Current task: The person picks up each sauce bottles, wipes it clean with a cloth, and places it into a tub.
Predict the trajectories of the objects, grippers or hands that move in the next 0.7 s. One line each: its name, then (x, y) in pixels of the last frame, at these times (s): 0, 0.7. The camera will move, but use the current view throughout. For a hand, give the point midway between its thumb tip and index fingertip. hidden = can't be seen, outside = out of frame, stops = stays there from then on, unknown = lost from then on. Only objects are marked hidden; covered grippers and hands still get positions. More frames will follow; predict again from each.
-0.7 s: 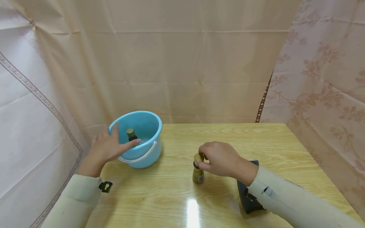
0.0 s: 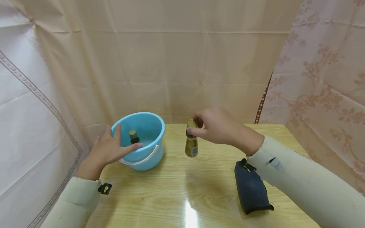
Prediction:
small sauce bottle with gold cap and label: (192, 141) (167, 119)
right hand: (194, 131) (168, 107)

